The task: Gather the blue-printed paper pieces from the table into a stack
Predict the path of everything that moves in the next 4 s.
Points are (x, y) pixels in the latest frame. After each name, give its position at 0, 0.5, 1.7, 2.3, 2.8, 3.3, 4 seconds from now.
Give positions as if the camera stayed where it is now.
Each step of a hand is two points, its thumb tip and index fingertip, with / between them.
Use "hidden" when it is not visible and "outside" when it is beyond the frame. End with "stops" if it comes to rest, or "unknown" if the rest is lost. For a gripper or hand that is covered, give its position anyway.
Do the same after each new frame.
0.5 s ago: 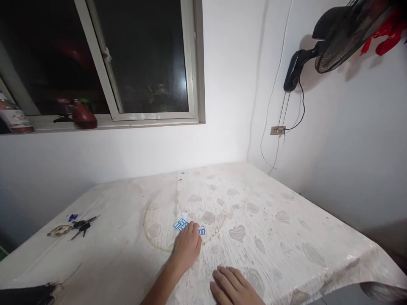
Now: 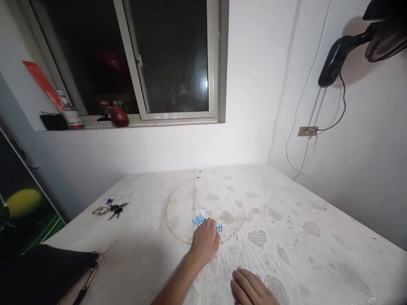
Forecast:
blue-printed paper piece: (219, 228) (219, 228) (204, 216) (214, 222) (210, 215) (206, 219) (183, 211)
left hand: (215, 231)/(217, 231) (217, 233)/(217, 231) (209, 219)/(206, 220) (215, 225)/(212, 225) (206, 215)/(203, 214) (204, 216)/(200, 216) (183, 205)/(188, 205)

